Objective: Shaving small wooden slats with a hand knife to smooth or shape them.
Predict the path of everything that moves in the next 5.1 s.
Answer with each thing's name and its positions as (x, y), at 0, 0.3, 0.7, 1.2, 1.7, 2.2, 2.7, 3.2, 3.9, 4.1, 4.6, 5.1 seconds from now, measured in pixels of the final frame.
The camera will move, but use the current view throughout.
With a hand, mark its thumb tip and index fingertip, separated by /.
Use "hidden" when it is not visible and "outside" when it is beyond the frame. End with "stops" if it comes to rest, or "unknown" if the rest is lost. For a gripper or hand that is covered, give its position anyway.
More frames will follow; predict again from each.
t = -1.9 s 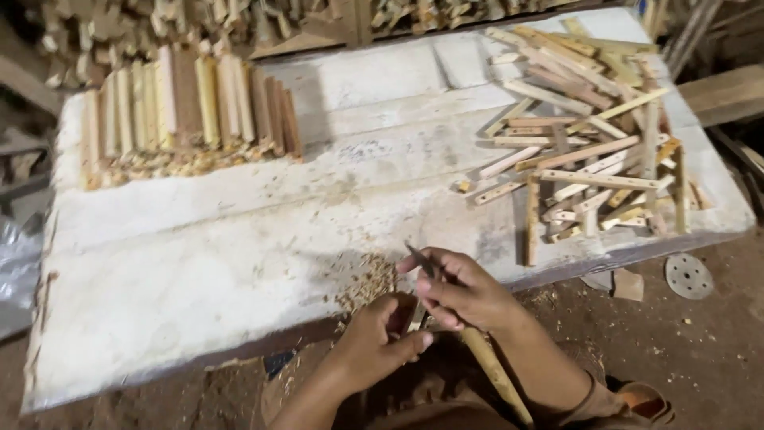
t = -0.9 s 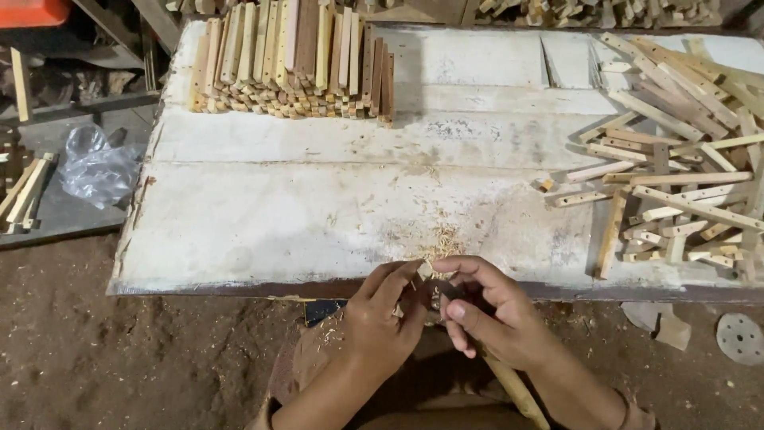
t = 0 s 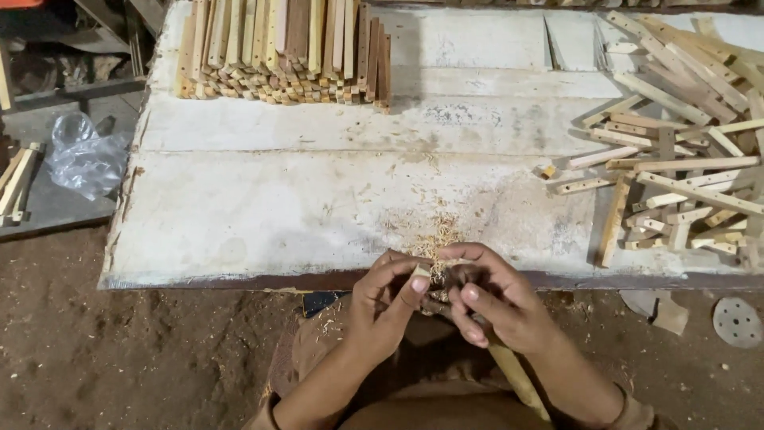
knife with long wooden handle: (495, 346) (487, 353) (487, 341) (484, 351) (483, 350) (482, 348) (481, 347) (506, 327) (502, 327) (501, 331) (492, 352) (494, 338)
pale wooden slat with holes: (419, 277) (423, 275) (418, 274) (410, 271) (417, 279) (416, 272) (417, 276) (400, 304) (430, 314) (428, 308) (436, 275) (435, 271)
left hand: (422, 283)/(427, 265) (423, 284)/(418, 272) (422, 282)/(415, 272) (414, 277)/(418, 266) (421, 291)/(412, 279) (410, 275)/(414, 268) (418, 283)/(413, 277) (397, 281)/(410, 276) (436, 300)/(432, 292) (444, 291)/(435, 257) (423, 298)/(428, 256) (429, 285)/(427, 253)
right hand: (462, 290)/(441, 249) (441, 299)/(424, 262) (446, 288)/(426, 261) (443, 296)/(422, 255) (441, 298)/(422, 274) (440, 296)/(418, 259) (439, 298)/(419, 263) (475, 263)/(460, 228) (456, 282)/(445, 247) (466, 273)/(451, 245) (451, 299)/(439, 258) (456, 284)/(441, 256)

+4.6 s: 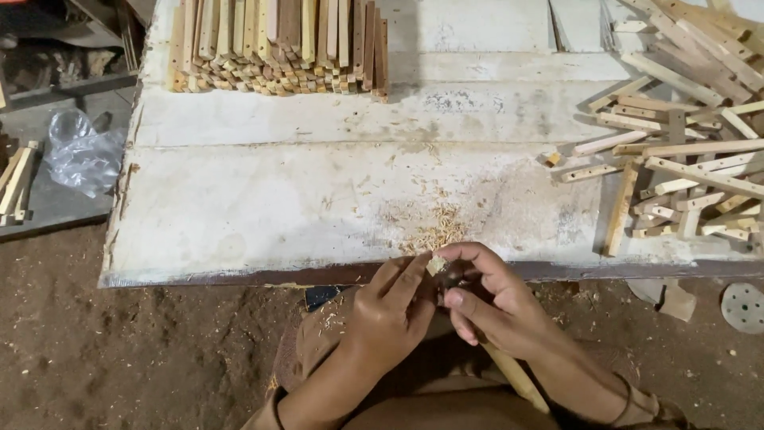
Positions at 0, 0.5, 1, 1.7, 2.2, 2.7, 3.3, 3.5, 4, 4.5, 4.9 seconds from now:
knife with long wooden handle: (492, 349) (494, 333) (489, 345) (494, 335) (491, 336) (481, 347) (478, 327) (476, 312) (444, 333) (470, 292) (462, 290)
pale wooden slat with holes: (434, 270) (434, 266) (421, 270) (422, 282) (420, 275) (417, 271) (417, 252) (416, 255) (379, 250) (380, 248) (375, 210)
left hand: (422, 293)/(426, 251) (428, 281)/(426, 248) (422, 277)/(422, 272) (425, 288)/(424, 267) (416, 279)/(427, 276) (418, 279)/(412, 283) (415, 249)/(412, 254) (415, 262)/(412, 262) (363, 245)/(380, 258) (370, 241)/(391, 262) (336, 152)/(341, 142)
right hand: (450, 295)/(438, 253) (456, 279)/(440, 250) (449, 287)/(428, 250) (465, 277)/(446, 246) (458, 276)/(437, 247) (437, 296)/(420, 262) (438, 262)/(420, 234) (440, 243)/(422, 228) (403, 267)/(386, 238) (434, 205)/(418, 181) (402, 235)/(414, 183)

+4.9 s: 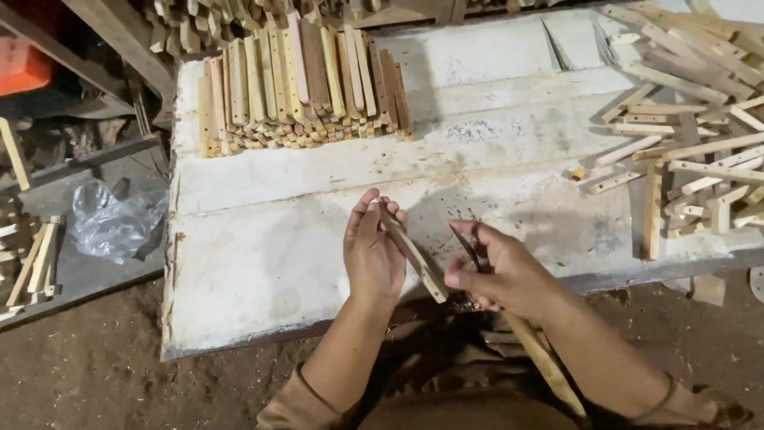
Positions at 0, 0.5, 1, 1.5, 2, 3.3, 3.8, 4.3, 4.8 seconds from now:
knife with long wooden handle: (518, 322) (448, 173) (427, 131) (417, 134) (455, 154) (588, 247) (583, 277) (593, 270) (541, 284)
pale wooden slat with holes: (412, 251) (329, 64) (335, 46) (337, 43) (343, 62) stops
tan wooden slat with holes: (614, 182) (614, 182) (614, 182) (614, 182) (614, 182) (511, 203) (474, 229) (469, 218) (461, 217)
left hand: (373, 204)/(375, 194) (356, 108)/(330, 69) (347, 108)/(330, 61) (362, 103)/(342, 62) (368, 110)/(348, 67) (495, 232)/(490, 222) (472, 241)/(463, 214) (478, 220)/(477, 206) (463, 224)/(462, 204)
right hand: (450, 276)/(449, 223) (391, 84)/(397, 58) (362, 51)/(377, 39) (359, 60)/(371, 46) (390, 73)/(395, 52) (532, 194)/(524, 158) (523, 237)/(512, 198) (569, 191)/(517, 175) (493, 237)/(469, 209)

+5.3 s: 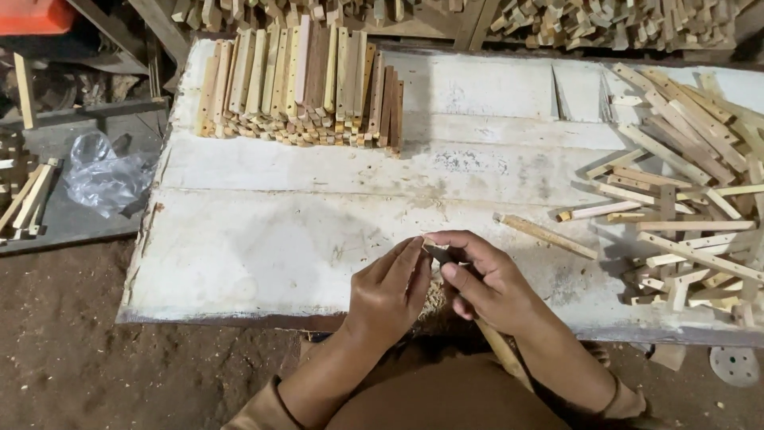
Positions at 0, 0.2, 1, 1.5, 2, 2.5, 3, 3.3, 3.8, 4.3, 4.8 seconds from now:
knife with long wooden handle: (486, 328) (500, 316) (482, 334) (497, 312) (478, 326) (487, 319) (478, 327) (482, 322) (468, 331) (485, 310) (476, 311)
tan wooden slat with holes: (429, 247) (421, 259) (414, 263) (433, 272) (421, 246) (428, 267) (416, 260) (398, 249) (406, 257) (409, 276) (392, 256)
left hand: (424, 259)/(423, 242) (421, 260)/(426, 253) (424, 265)/(416, 266) (436, 271)/(428, 270) (420, 246)/(422, 249) (430, 264)/(426, 271) (415, 258)/(414, 264) (390, 242)/(414, 253) (404, 252)/(415, 264) (411, 269)/(424, 288) (346, 243)/(369, 223)
right hand: (453, 265)/(435, 243) (481, 249)/(463, 222) (445, 270)/(426, 251) (469, 242)/(456, 223) (443, 265)/(430, 233) (451, 251)/(435, 232) (444, 262)/(426, 244) (454, 257)/(433, 226) (431, 272)/(413, 247) (450, 233)/(437, 217) (438, 255)/(426, 242)

